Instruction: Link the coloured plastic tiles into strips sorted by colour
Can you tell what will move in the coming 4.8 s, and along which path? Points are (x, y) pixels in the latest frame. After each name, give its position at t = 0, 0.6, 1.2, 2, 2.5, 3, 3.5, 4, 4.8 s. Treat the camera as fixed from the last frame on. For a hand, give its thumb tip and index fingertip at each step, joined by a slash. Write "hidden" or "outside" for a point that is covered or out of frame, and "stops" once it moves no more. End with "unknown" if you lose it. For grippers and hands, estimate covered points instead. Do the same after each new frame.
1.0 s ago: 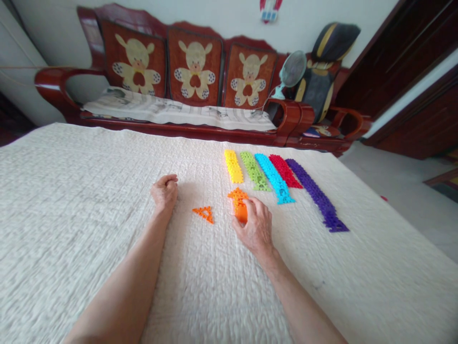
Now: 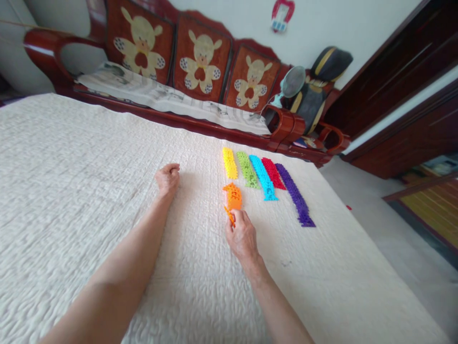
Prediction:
orange triangular tile: (230, 217) (235, 230) (236, 228) (234, 210) hidden hidden hidden hidden hidden
left hand: (174, 172)/(179, 166) (141, 199)/(150, 194) (144, 200)/(151, 196) (144, 198)/(149, 195) (156, 221)/(163, 215) (160, 227)/(165, 218) (159, 227)/(164, 219) (151, 233)/(156, 221) (157, 229)/(163, 219)
right hand: (231, 219)/(227, 213) (245, 235)/(229, 223) (236, 230)/(234, 222) (240, 228)/(249, 215) (245, 235)/(247, 227) (247, 234)/(247, 227) (247, 238)/(247, 230) (243, 228)/(243, 231) (254, 220)/(250, 218)

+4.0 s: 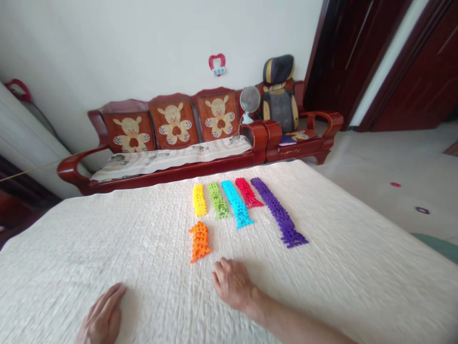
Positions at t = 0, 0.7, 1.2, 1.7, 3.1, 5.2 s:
orange plastic tiles: (200, 242) (200, 242) (200, 242) (200, 242) (197, 246) (82, 279)
yellow plastic tiles: (200, 201) (200, 201) (200, 201) (200, 201) (200, 201) (178, 220)
left hand: (118, 308)/(126, 291) (119, 302)/(130, 287) (120, 302)/(132, 287) (138, 274)/(145, 265) (205, 242)/(203, 236) (171, 215)/(173, 212)
right hand: (215, 272)/(216, 275) (224, 257)/(221, 256) (226, 244)/(225, 246) (244, 220)/(241, 222) (237, 221)/(237, 222) (235, 221)/(234, 225)

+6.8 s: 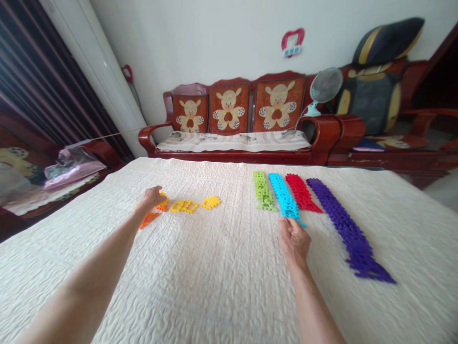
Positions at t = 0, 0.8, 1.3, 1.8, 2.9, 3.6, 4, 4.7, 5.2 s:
yellow plastic tiles: (179, 205) (160, 201) (158, 206) stops
green plastic tiles: (263, 191) (263, 191) (263, 191) hidden (265, 203) (274, 204) (280, 204) (259, 204) (193, 211)
light blue plastic tiles: (285, 198) (285, 198) (285, 198) (285, 198) (285, 198) (284, 197) (286, 197) (278, 192) (278, 190)
left hand: (166, 196)/(164, 188) (183, 205)/(185, 202) (230, 183)/(232, 181) unknown
right hand: (284, 218)/(280, 220) (284, 218)/(279, 221) (286, 218)/(278, 222) (286, 219)/(279, 225) (285, 218)/(278, 222) (295, 215)/(287, 219) (293, 215)/(286, 220) (260, 211)/(269, 204) (257, 208)/(255, 198)

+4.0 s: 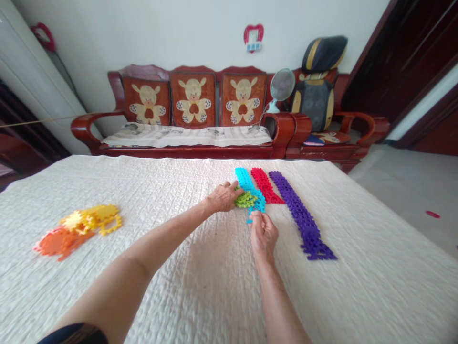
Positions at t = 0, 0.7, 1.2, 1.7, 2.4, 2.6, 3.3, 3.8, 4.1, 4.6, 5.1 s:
green plastic tiles: (245, 200) (224, 202) (145, 221) (137, 206) stops
light blue plastic tiles: (250, 191) (244, 187) (243, 184) (243, 184) (243, 184) (243, 184) (243, 184) (243, 184) (243, 184) (243, 184) (234, 182)
red plastic tiles: (266, 186) (266, 186) (266, 186) (266, 186) (266, 186) (266, 186) (266, 186) (266, 186) (259, 181) (260, 185) (210, 205)
purple plastic tiles: (302, 216) (302, 216) (302, 216) (289, 211) (283, 197) (273, 208) (212, 250) stops
left hand: (234, 202)/(241, 194) (215, 198)/(228, 195) (147, 203)/(157, 200) (172, 234)/(180, 227) (170, 237)/(183, 220) (170, 236)/(182, 220) (168, 236)/(178, 225) (167, 235)/(178, 223) (166, 235)/(176, 223) (165, 233)/(175, 222) (160, 226)/(165, 213)
right hand: (256, 211)/(251, 216) (225, 210)/(234, 200) (219, 209)/(217, 197) (279, 225)/(281, 215) (285, 194)/(287, 190) (270, 196)/(270, 193) (267, 172)/(268, 171) (263, 182)/(259, 185) (259, 161)/(257, 164) (258, 170)/(256, 173) (232, 167)/(228, 170)

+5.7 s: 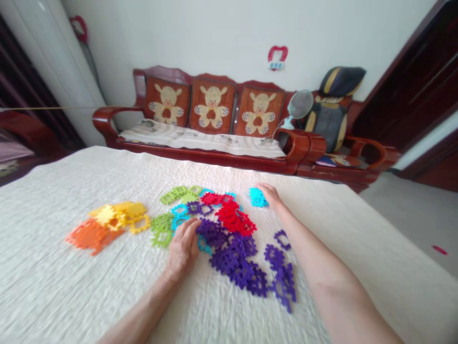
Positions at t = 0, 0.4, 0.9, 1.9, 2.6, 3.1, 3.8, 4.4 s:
light blue plastic tiles: (258, 198) hidden hidden (127, 235) stops
red plastic tiles: (234, 217) (225, 218) (211, 219) (214, 228) (205, 199) stops
purple plastic tiles: (242, 263) (242, 263) (242, 263) (216, 258) (189, 257) (164, 257) (164, 251) (164, 251)
left hand: (195, 232)/(203, 222) (152, 251)/(167, 239) (106, 282)/(118, 274) (107, 285)/(114, 277) (107, 284)/(117, 274) (109, 282)/(119, 273) (108, 283)/(119, 270) outside

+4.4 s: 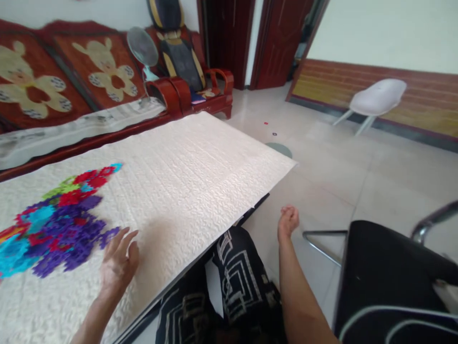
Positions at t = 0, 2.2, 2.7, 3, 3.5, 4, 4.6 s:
smartphone: hidden hidden (201, 197) (166, 211) stops
left hand: (134, 242)/(136, 233) (175, 229)/(181, 218) (197, 219)/(202, 201) (152, 214)/(176, 208) (153, 214)/(172, 209) (152, 214)/(172, 210) (150, 214)/(172, 205)

